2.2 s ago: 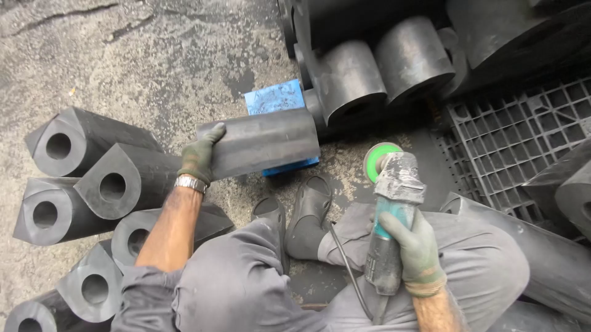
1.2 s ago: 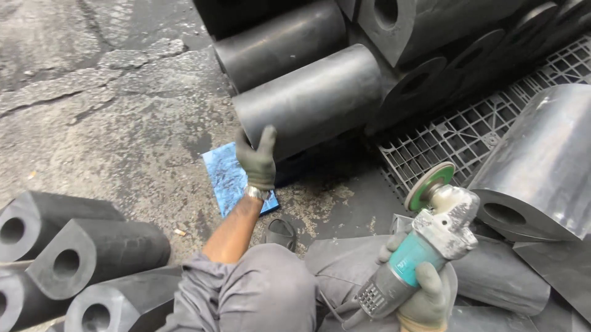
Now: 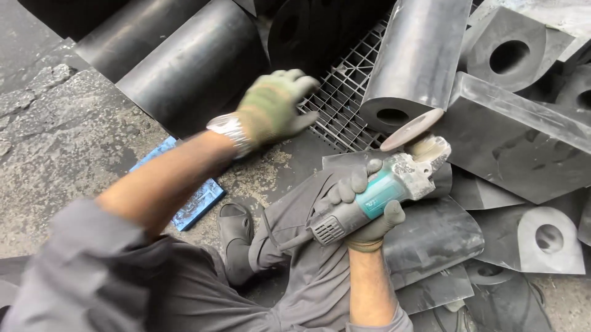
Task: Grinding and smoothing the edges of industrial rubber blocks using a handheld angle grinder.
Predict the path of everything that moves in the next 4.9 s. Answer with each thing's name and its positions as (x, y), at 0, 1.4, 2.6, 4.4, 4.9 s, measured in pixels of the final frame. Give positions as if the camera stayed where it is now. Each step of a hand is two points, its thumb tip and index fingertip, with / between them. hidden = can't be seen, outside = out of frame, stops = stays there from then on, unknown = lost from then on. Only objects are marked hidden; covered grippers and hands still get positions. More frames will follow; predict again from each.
teal angle grinder with green disc: (386, 189) (431, 203) (413, 182) hidden hidden
black D-shaped rubber block with bore: (417, 60) (411, 75) (338, 93) (135, 195) (201, 180)
blue rectangular board: (183, 189) (183, 189) (183, 189) (183, 189) (204, 194)
left hand: (316, 118)/(315, 84) (363, 116)/(366, 75) (301, 123)/(302, 91) (174, 166)/(156, 145) (205, 162)/(201, 158)
right hand: (394, 209)/(373, 169) (443, 234)/(420, 187) (432, 218)/(400, 172) unknown

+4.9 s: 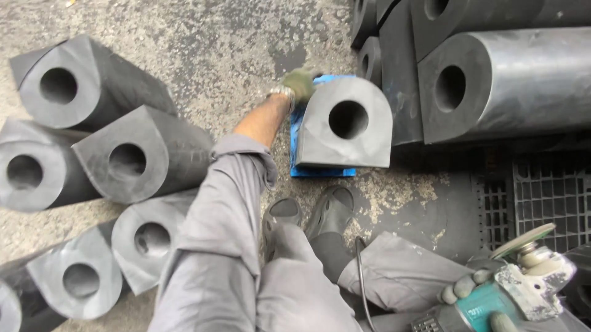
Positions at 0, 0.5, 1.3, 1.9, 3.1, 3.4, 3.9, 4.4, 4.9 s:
teal angle grinder with green disc: hidden (491, 298) (479, 288) (464, 290) (456, 300) (439, 288) (410, 265) (411, 252) (377, 254)
black D-shaped rubber block with bore: (344, 124) (335, 139) (342, 141) (313, 158) (313, 158) (320, 149) (315, 152) stops
blue rectangular board: (309, 124) (292, 99) (252, 130) stops
left hand: (325, 83)/(321, 70) (282, 116)/(273, 90) (330, 104)/(329, 94) (243, 140)/(242, 131) (306, 127)/(291, 85) (341, 120)/(322, 88) (324, 106)/(324, 95) (321, 104)/(329, 97) (314, 100)/(328, 93)

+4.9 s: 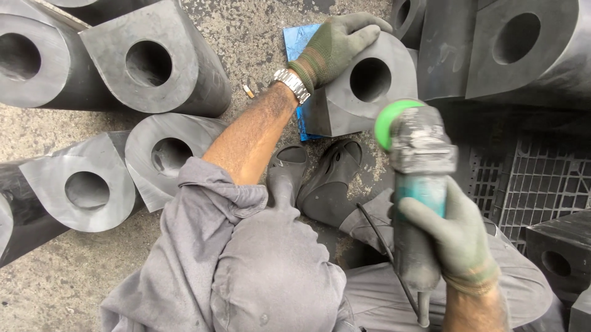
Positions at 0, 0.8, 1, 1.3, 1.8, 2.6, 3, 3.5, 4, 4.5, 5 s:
teal angle grinder with green disc: (420, 189) (427, 181) (407, 181) (449, 192) (418, 197) (410, 195) (420, 199) (423, 197) (401, 190) (380, 174) (387, 162)
black D-shaped rubber block with bore: (364, 88) (365, 84) (367, 84) (369, 87) (370, 87) (367, 86) (369, 85) (369, 84) (369, 82) (376, 80) (376, 75)
right hand: (406, 202)/(406, 180) (411, 192)/(412, 175) (396, 195)/(400, 173) (441, 221)/(430, 182) (420, 222)/(408, 187) (415, 218)/(402, 189) (423, 221)/(414, 188) (422, 221)/(415, 182) (406, 216)/(399, 176) (383, 201)/(376, 163) (391, 190)/(388, 154)

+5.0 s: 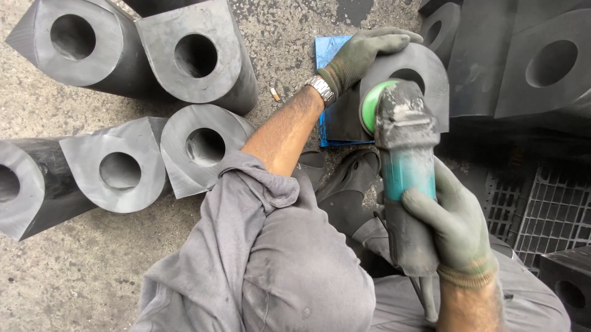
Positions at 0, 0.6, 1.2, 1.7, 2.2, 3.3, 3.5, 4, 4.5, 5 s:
teal angle grinder with green disc: (406, 168) (421, 191) (410, 149) (432, 201) (439, 198) (425, 197) (449, 200) (436, 203) (411, 197) (411, 190)
black D-shaped rubber block with bore: (397, 85) (393, 97) (388, 81) (391, 97) (388, 98) (393, 96) (388, 94) stops
left hand: (400, 43)/(416, 40) (390, 47)/(405, 41) (379, 38)/(401, 41) (375, 28)/(399, 45) (381, 44)/(399, 47) (381, 60)/(405, 39) stops
right hand: (410, 195)/(405, 162) (423, 211)/(410, 181) (414, 167)/(402, 143) (436, 221)/(422, 189) (441, 219)/(427, 191) (431, 223)/(424, 186) (447, 222)/(437, 188) (436, 230)/(424, 195) (415, 219)/(411, 184) (414, 216)/(410, 180)

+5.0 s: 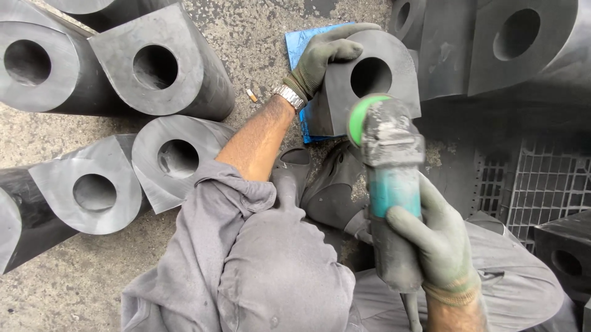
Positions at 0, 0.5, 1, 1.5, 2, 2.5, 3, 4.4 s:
teal angle grinder with green disc: (392, 184) (415, 187) (404, 183) (382, 188) (391, 196) (406, 181) (408, 182) (414, 175)
right hand: (396, 211)/(392, 174) (410, 209)/(404, 177) (397, 207)/(396, 172) (385, 214)/(385, 178) (395, 221)/(393, 183) (402, 206)/(397, 172) (406, 202)/(398, 172) (405, 195)/(402, 165)

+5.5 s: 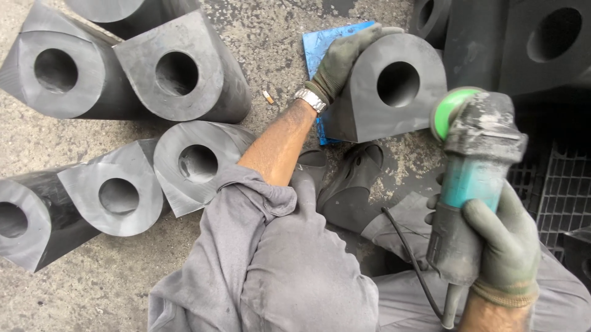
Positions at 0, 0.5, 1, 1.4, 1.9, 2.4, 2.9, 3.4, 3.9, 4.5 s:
teal angle grinder with green disc: (473, 177) (472, 180) (488, 188) (485, 196) (447, 198) (406, 172) (424, 158) (426, 157) (466, 185) (429, 182)
black D-shaped rubber block with bore: (390, 90) (386, 90) (385, 87) (379, 76) (376, 78) (377, 79) (375, 75) (374, 77) (377, 84) (378, 83)
left hand: (369, 43)/(378, 26) (370, 47)/(390, 28) (367, 44)/(389, 27) (369, 71)/(357, 16) (385, 53)/(413, 16) (399, 21)/(410, 20) (397, 17)/(407, 17) (389, 12)/(403, 16) (374, 68)/(375, 25) (387, 61)/(412, 27)
right hand: (468, 202)/(457, 171) (466, 202)/(458, 167) (488, 211)/(474, 180) (490, 222)/(474, 188) (452, 226)/(442, 182) (414, 199)/(404, 159) (434, 182)/(421, 146) (434, 182)/(416, 146) (472, 211)/(454, 174) (433, 210)/(423, 170)

